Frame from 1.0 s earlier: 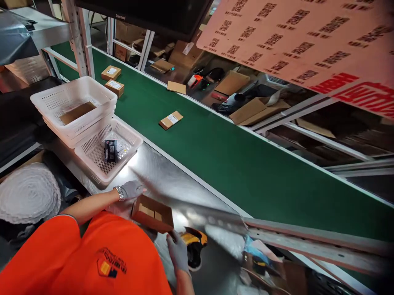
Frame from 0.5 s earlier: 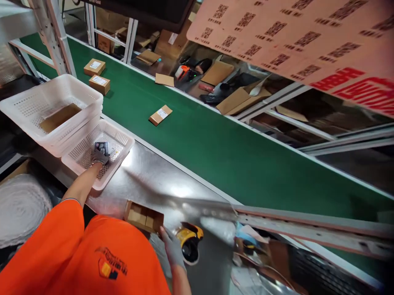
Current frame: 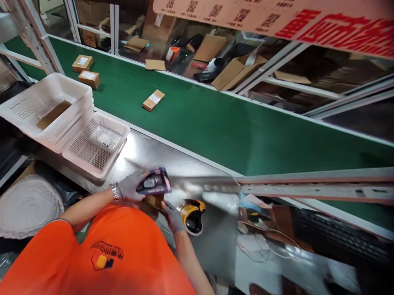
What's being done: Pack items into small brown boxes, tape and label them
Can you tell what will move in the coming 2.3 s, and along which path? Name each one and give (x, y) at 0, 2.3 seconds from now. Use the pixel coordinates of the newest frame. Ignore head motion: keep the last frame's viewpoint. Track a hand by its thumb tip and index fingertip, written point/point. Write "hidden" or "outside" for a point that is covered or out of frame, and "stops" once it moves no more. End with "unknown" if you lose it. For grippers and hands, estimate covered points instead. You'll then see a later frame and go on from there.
small open brown cardboard box: (154, 202) (147, 209)
black and purple product packet: (154, 182) (151, 195)
left hand: (141, 192)/(149, 172) (137, 202)/(145, 193)

